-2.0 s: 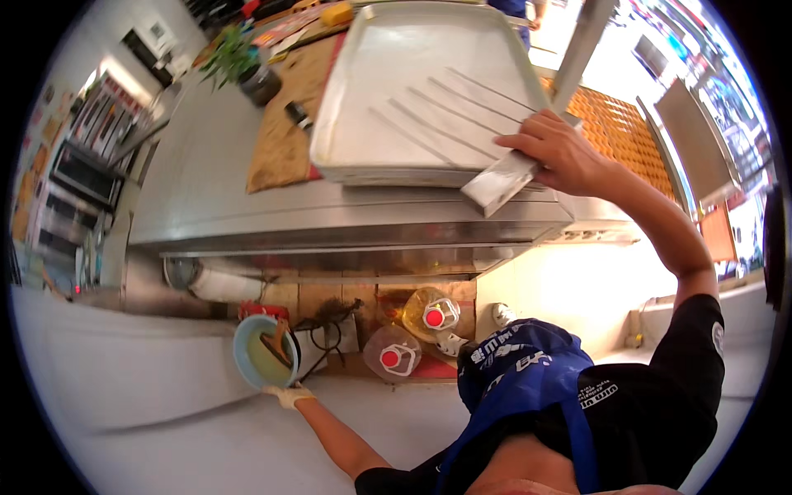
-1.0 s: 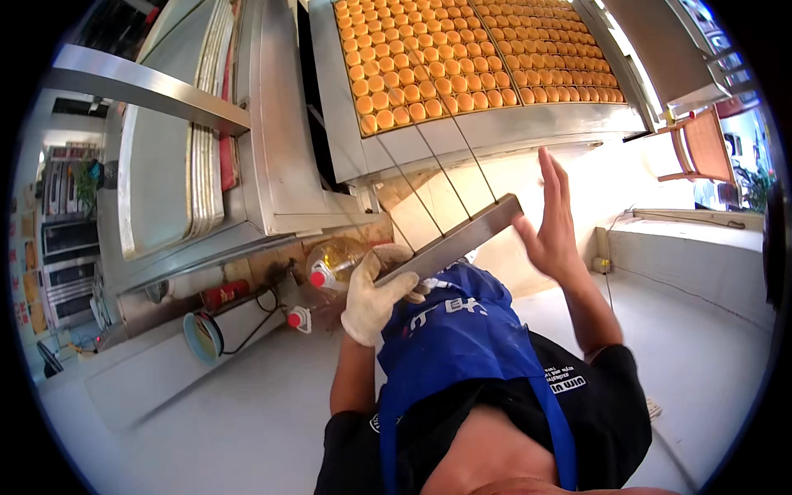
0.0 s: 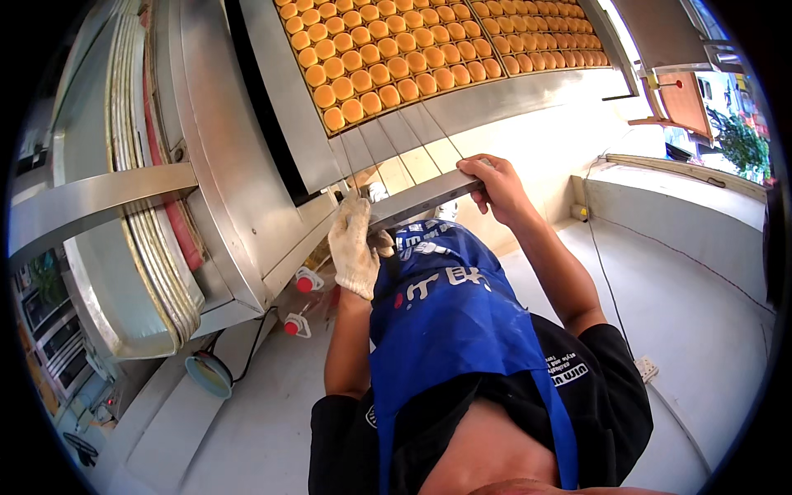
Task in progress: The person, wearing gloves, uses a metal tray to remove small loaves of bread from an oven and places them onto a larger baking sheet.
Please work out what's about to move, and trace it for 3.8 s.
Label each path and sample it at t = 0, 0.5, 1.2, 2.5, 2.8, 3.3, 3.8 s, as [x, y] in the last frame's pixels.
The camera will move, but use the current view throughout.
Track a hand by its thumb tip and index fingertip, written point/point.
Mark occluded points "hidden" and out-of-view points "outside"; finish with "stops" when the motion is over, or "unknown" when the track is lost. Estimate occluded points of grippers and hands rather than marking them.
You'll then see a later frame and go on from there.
five-pronged metal fork with bar handle: [421, 198] [408, 181] [413, 204] [407, 200] [414, 204] [419, 207] [420, 211]
left hand: [361, 203]/[366, 191] [346, 180]/[363, 181] [372, 214]/[370, 200] [364, 208]/[361, 195] [369, 214]/[368, 202] [376, 222]/[369, 206] [375, 225]/[369, 209]
right hand: [465, 162]/[461, 170] [454, 144]/[453, 158] [450, 175]/[446, 174] [445, 172]/[441, 174] [453, 169]/[451, 174] [453, 178]/[452, 181] [460, 175]/[458, 180]

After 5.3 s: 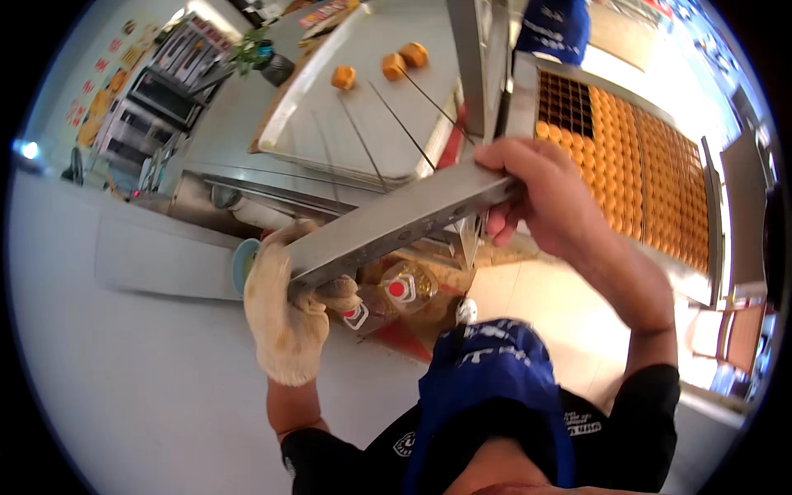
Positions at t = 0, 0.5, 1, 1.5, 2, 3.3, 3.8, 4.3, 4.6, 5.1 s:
five-pronged metal fork with bar handle: [402, 217] [577, 337] [586, 268] [577, 256] [564, 245] [581, 331] [406, 194] [509, 336] [572, 296] [564, 250]
pair of small golden loaves: [551, 197] [551, 197] [551, 197] [551, 197] [551, 196] [504, 150] [332, 113] [352, 104] stops
left hand: [279, 248]/[306, 219] [541, 346]/[547, 313] [544, 252]/[544, 261] [539, 234]/[537, 245] [531, 224]/[528, 233] [531, 362]/[517, 328] [343, 257]/[320, 224] [434, 391]/[415, 350] [536, 293]/[535, 280] [529, 229]/[525, 237]
right hand: [482, 148]/[471, 174] [632, 317]/[621, 325] [619, 259]/[612, 268] [611, 251]/[603, 261] [598, 243]/[590, 252] [628, 299]/[617, 299] [474, 135]/[468, 157] [567, 282]/[563, 271] [614, 284]/[607, 292] [599, 244]/[591, 254]

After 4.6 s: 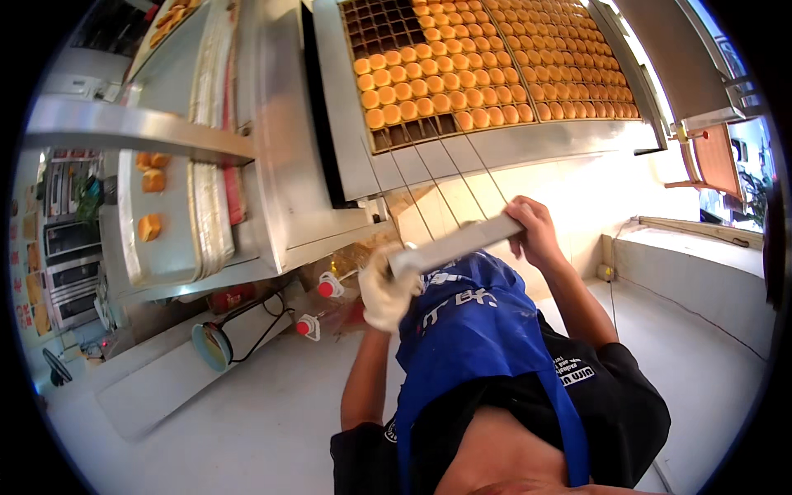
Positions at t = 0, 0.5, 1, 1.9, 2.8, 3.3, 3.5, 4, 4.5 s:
five-pronged metal fork with bar handle: [458, 245] [437, 188] [431, 190] [431, 191] [412, 140] [421, 161] [417, 138] [418, 139] [410, 111]
left hand: [410, 265]/[405, 249] [383, 190]/[388, 196] [377, 191]/[381, 195] [394, 195]/[396, 191] [365, 134]/[373, 141] [375, 163]/[382, 162] [366, 134]/[378, 140] [377, 140]/[384, 142] [360, 109]/[367, 115]
right hand: [510, 204]/[508, 216] [479, 159]/[475, 174] [476, 161]/[475, 178] [468, 168]/[469, 178] [452, 117]/[451, 132] [461, 136]/[459, 149] [456, 111]/[457, 130] [453, 116]/[455, 130] [449, 87]/[449, 105]

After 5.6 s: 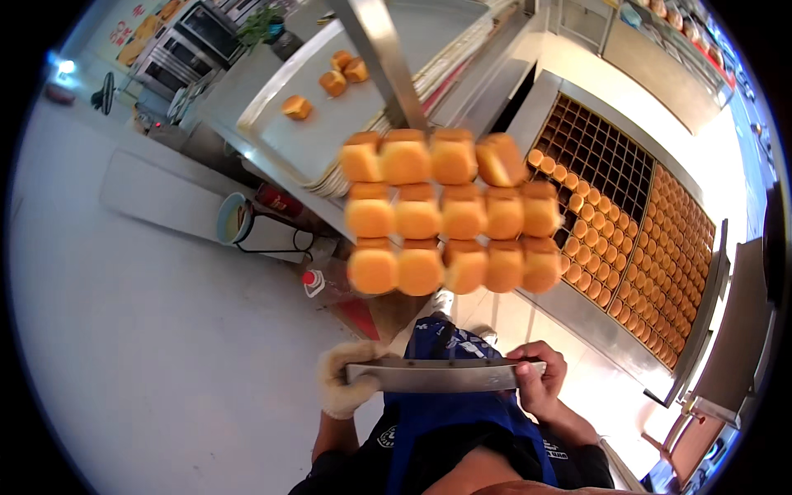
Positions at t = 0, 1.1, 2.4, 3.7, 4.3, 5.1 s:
five-pronged metal fork with bar handle: [445, 375] [195, 30] [528, 261] [540, 313] [599, 62] [700, 188]
cluster of small golden loaves: [455, 213] [356, 48] stops
single small golden loaf: [575, 203] [575, 203] [574, 203] [552, 112] [426, 31] [403, 60]
left hand: [374, 376]/[368, 356] [161, 32]/[182, 38] [505, 231]/[497, 231] [492, 353]/[491, 318] [635, 171]/[600, 139] [640, 294]/[628, 194]
right hand: [518, 364]/[512, 358] outside/[237, 2] [569, 270]/[559, 277] [607, 266]/[601, 272] outside [738, 117]/[727, 122]

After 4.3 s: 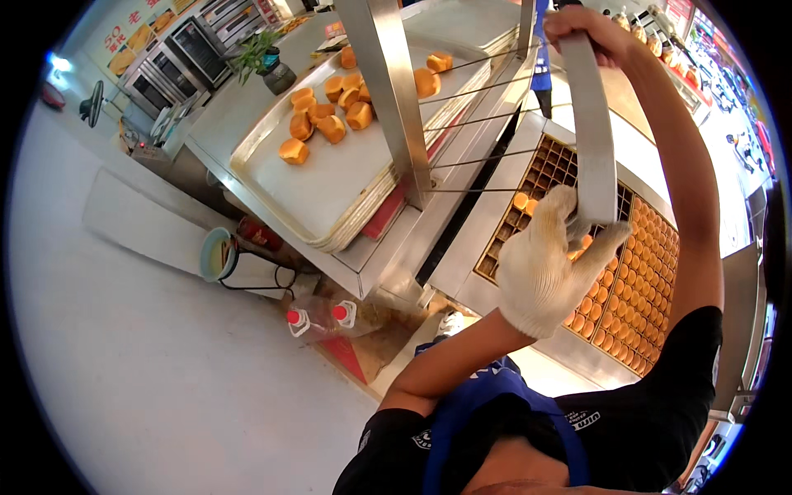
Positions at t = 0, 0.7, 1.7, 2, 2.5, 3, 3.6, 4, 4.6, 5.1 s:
five-pronged metal fork with bar handle: [593, 130] [676, 233] [521, 274] [523, 271] [527, 264] [520, 268] [513, 305] [383, 416] [188, 143] [482, 415]
single small golden loaf: [424, 83] [401, 112] [401, 112] [401, 112] [401, 112] [401, 112] [401, 112] hidden hidden hidden
row of five small golden loaves: [538, 214] [538, 214] [538, 214] [538, 214] [538, 214] [537, 216] [556, 211] [351, 225] [322, 164] [322, 164]
left hand: [619, 236]/[590, 208] [620, 332]/[610, 246] [499, 242]/[491, 243] [501, 240]/[494, 240] [503, 231]/[496, 235] [497, 238]/[493, 240] [489, 286]/[486, 269] [309, 414]/[303, 389] [128, 184]/[144, 150] [442, 421]/[451, 384]
right hand: [549, 25]/[560, 44] [715, 159]/[704, 165] [558, 282]/[548, 288] [560, 280]/[551, 285] [566, 273]/[555, 281] [552, 277]/[542, 281] [561, 319]/[551, 321] [453, 396]/[449, 386] [260, 34]/[285, 102] [550, 420]/[536, 419]

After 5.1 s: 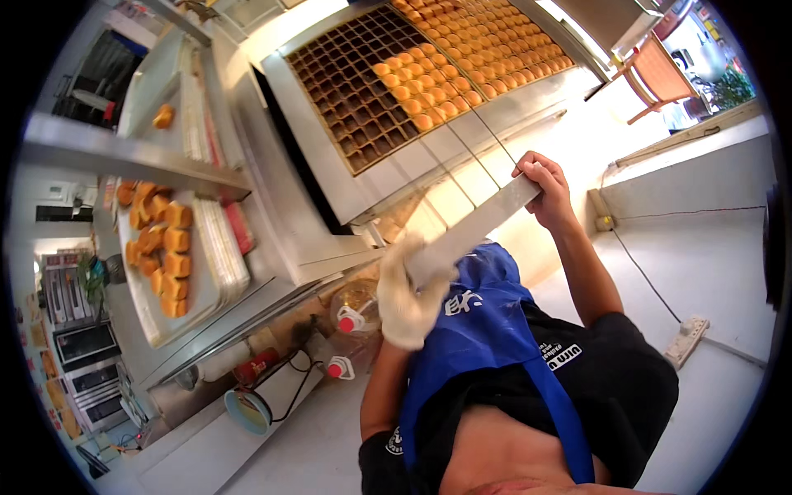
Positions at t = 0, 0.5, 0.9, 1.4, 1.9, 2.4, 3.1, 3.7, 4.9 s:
five-pronged metal fork with bar handle: [475, 228] [503, 163] [499, 149] [494, 171] [491, 153] [478, 146] [463, 109] [475, 132] [454, 98]
left hand: [456, 272]/[418, 243] [478, 174]/[463, 170] [468, 157]/[456, 156] [469, 179]/[461, 177] [459, 163]/[453, 161] [450, 153]/[446, 149] [426, 117]/[430, 116] [439, 142]/[439, 139] [417, 105]/[421, 105]
right hand: [526, 163]/[518, 177] [530, 134]/[530, 146] [527, 122]/[526, 135] [518, 145]/[519, 155] [516, 126]/[517, 139] [503, 122]/[504, 134] [489, 87]/[492, 101] [500, 108]/[502, 122] [478, 73]/[484, 87]

